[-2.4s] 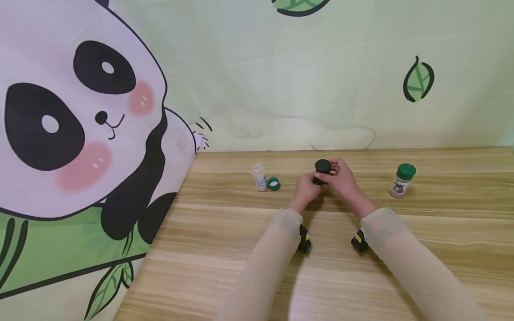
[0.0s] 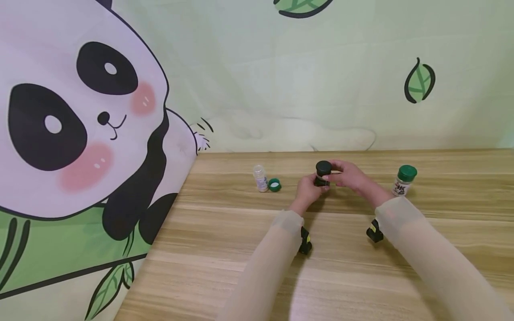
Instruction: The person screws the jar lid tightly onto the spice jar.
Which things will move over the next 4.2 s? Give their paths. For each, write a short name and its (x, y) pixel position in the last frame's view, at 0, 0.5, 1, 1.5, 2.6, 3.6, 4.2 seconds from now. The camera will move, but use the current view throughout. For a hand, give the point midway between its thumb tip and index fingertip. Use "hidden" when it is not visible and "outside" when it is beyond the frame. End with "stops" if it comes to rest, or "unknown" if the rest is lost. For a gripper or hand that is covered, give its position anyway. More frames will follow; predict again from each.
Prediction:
left hand: (319, 181) (319, 181) (318, 181) (318, 182) (317, 180) (300, 182) (283, 191)
right hand: (314, 171) (315, 170) (315, 169) (322, 171) (345, 200) (338, 201) (316, 201)

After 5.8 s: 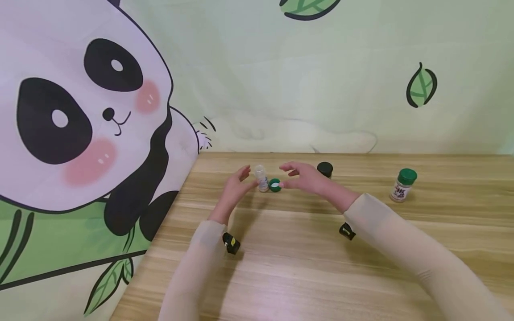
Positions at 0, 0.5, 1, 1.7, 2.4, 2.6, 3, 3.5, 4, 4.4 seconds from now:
small green lid with white liner: (275, 185) (275, 185) (275, 184) (276, 184) (278, 183) (278, 182) (275, 179) (274, 170) stops
left hand: (252, 172) (255, 168) (259, 171) (263, 177) stops
right hand: (275, 175) (269, 170) (269, 177) (271, 183) (272, 182) (272, 182) (269, 180) (268, 171) stops

